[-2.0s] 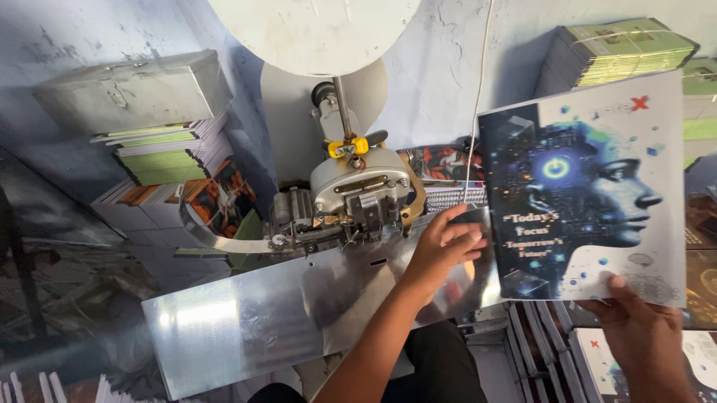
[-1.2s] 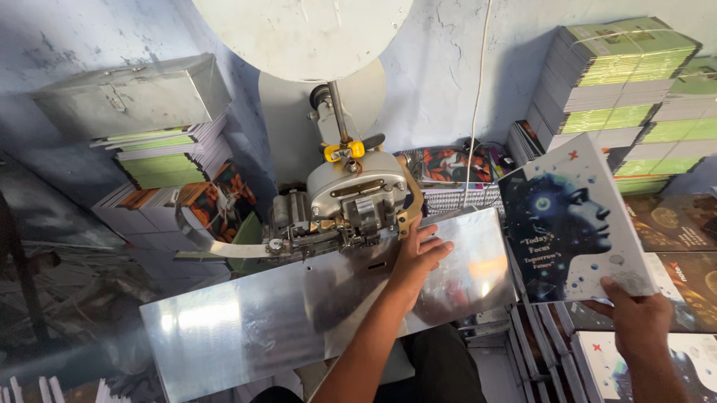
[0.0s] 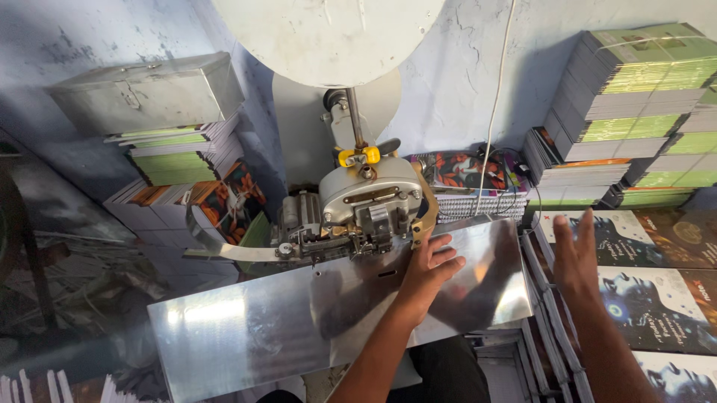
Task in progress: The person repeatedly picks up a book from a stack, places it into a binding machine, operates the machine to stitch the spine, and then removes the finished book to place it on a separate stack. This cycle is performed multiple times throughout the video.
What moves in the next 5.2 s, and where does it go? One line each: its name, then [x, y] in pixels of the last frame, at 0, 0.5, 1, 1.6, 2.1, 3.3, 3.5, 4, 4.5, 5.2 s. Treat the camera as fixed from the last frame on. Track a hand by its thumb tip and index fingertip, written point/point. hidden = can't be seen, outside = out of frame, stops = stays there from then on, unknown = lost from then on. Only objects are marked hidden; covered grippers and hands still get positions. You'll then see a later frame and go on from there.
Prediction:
left hand: [461, 261]/[433, 222] [461, 266]/[435, 226] [432, 290]/[428, 271] [362, 298]/[355, 271] [315, 308]/[298, 279] [269, 327]/[246, 292] [263, 333]/[244, 296] [237, 350]/[223, 314] outside/[91, 386] outside
right hand: [560, 218]/[594, 211] [469, 231]/[466, 210] [452, 245]/[460, 227] [452, 247]/[460, 227] [452, 249]/[459, 229] [336, 303]/[326, 287] [309, 305]/[295, 288] [243, 306]/[226, 283] [235, 310]/[226, 282] [233, 314]/[225, 286]

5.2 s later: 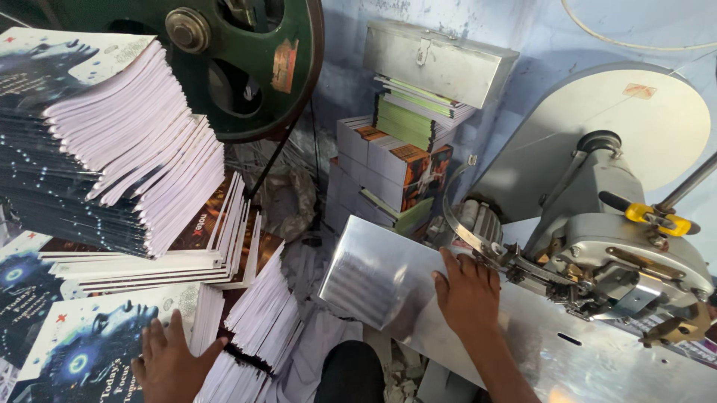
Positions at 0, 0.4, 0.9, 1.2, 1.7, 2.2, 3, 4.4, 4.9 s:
notebook with blue robot-face cover: [106, 349] [108, 352] [118, 363] [133, 366] [158, 372] [179, 375] [307, 342] [378, 306] [364, 295]
left hand: [224, 339]/[173, 312] [204, 361]/[182, 317] [215, 370]/[202, 323] [240, 370]/[226, 327] [271, 369]/[242, 330] [281, 380]/[248, 327] [304, 304]/[302, 272] [307, 296]/[308, 288] [294, 318]/[296, 293]
right hand: [436, 275]/[444, 250] [435, 275]/[445, 250] [416, 278]/[432, 251] [322, 316]/[326, 291] [285, 320]/[268, 353] [268, 361]/[260, 351] [377, 338]/[368, 321] [445, 326]/[435, 307] [440, 302]/[435, 286]

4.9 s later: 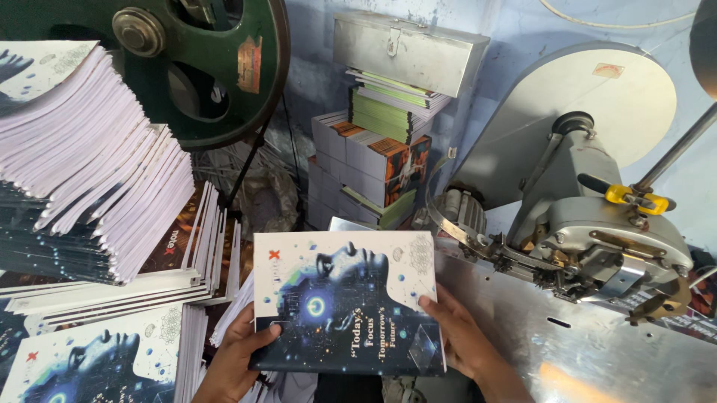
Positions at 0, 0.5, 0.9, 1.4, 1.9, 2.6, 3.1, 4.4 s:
notebook with blue robot-face cover: [346, 302] [322, 285] [301, 276] [317, 249] [341, 263] [366, 275] [383, 284] [446, 307]
left hand: [279, 328]/[280, 301] [250, 319]/[254, 296] [169, 280]/[227, 286] [224, 265]/[233, 254] [280, 226]/[284, 216] [323, 224]/[319, 220] [335, 229]/[319, 215] [394, 254]/[390, 234]
right hand: [427, 298]/[421, 281] [418, 341]/[403, 312] [398, 344]/[396, 340] [397, 308]/[386, 294] [412, 270]/[403, 266] [431, 269]/[432, 283] [447, 275]/[447, 286] [520, 298]/[521, 314]

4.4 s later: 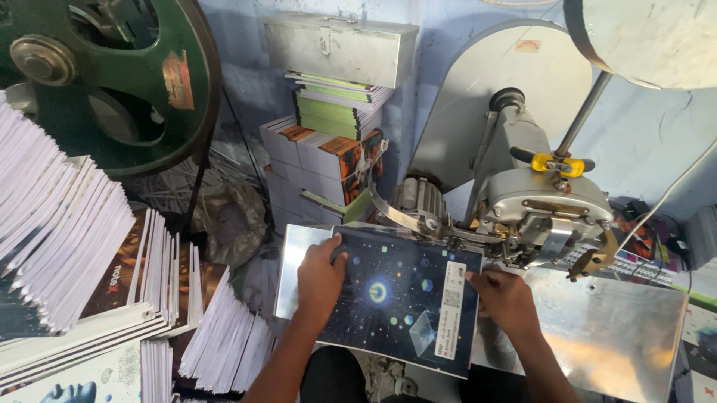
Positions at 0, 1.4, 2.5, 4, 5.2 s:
notebook with blue robot-face cover: [401, 298] [462, 309] [478, 310] [521, 320] [563, 324]
left hand: [344, 254]/[337, 235] [403, 265]/[399, 246] [419, 269]/[414, 248] [457, 283]/[456, 256] [486, 289]/[495, 266]
right hand: [469, 275]/[473, 290] [535, 295]/[539, 258] [534, 285]/[549, 258] [549, 291]/[558, 261] [543, 275]/[544, 261]

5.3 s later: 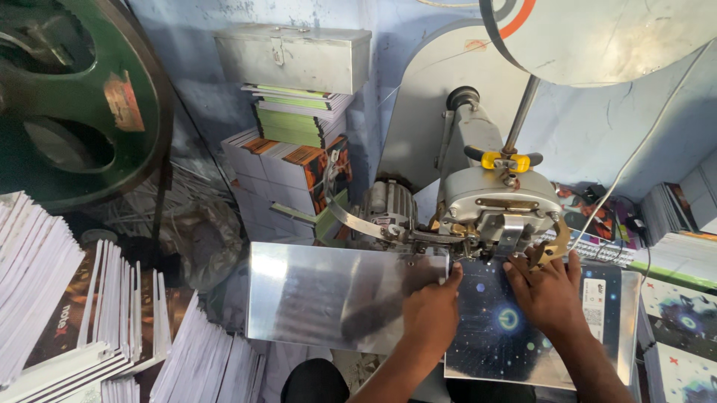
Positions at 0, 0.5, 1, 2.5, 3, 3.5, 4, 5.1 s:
notebook with blue robot-face cover: [531, 321] [543, 325] [546, 323] [677, 334] outside outside outside outside
left hand: [454, 293]/[461, 269] [465, 294]/[470, 269] [466, 293]/[471, 268] [575, 354]/[555, 296] [670, 372]/[627, 308] outside [698, 296]/[707, 294] [658, 284]/[651, 263]
right hand: [512, 273]/[513, 258] [518, 275]/[520, 265] [520, 273]/[522, 266] [665, 307]/[664, 277] outside outside [698, 365]/outside outside

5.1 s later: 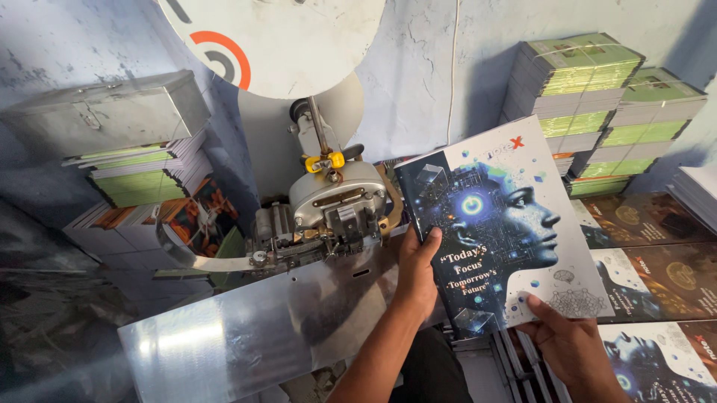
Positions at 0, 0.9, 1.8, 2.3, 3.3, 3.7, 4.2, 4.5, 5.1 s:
notebook with blue robot-face cover: [504, 227] [576, 243] [517, 246] [566, 290] stops
left hand: [439, 230]/[439, 213] [423, 238]/[414, 223] [426, 254]/[409, 236] [425, 255]/[408, 235] [412, 279]/[398, 256] [339, 297]/[342, 292] [282, 317]/[278, 301] [260, 327]/[249, 302] [190, 366]/[169, 344]
right hand: [538, 300]/[535, 283] [603, 311]/[608, 295] [527, 284]/[530, 283] [529, 258]/[556, 271] [427, 262]/[438, 225] [394, 286]/[404, 246] [349, 312]/[348, 276] [315, 319]/[308, 292] [256, 322]/[244, 293]

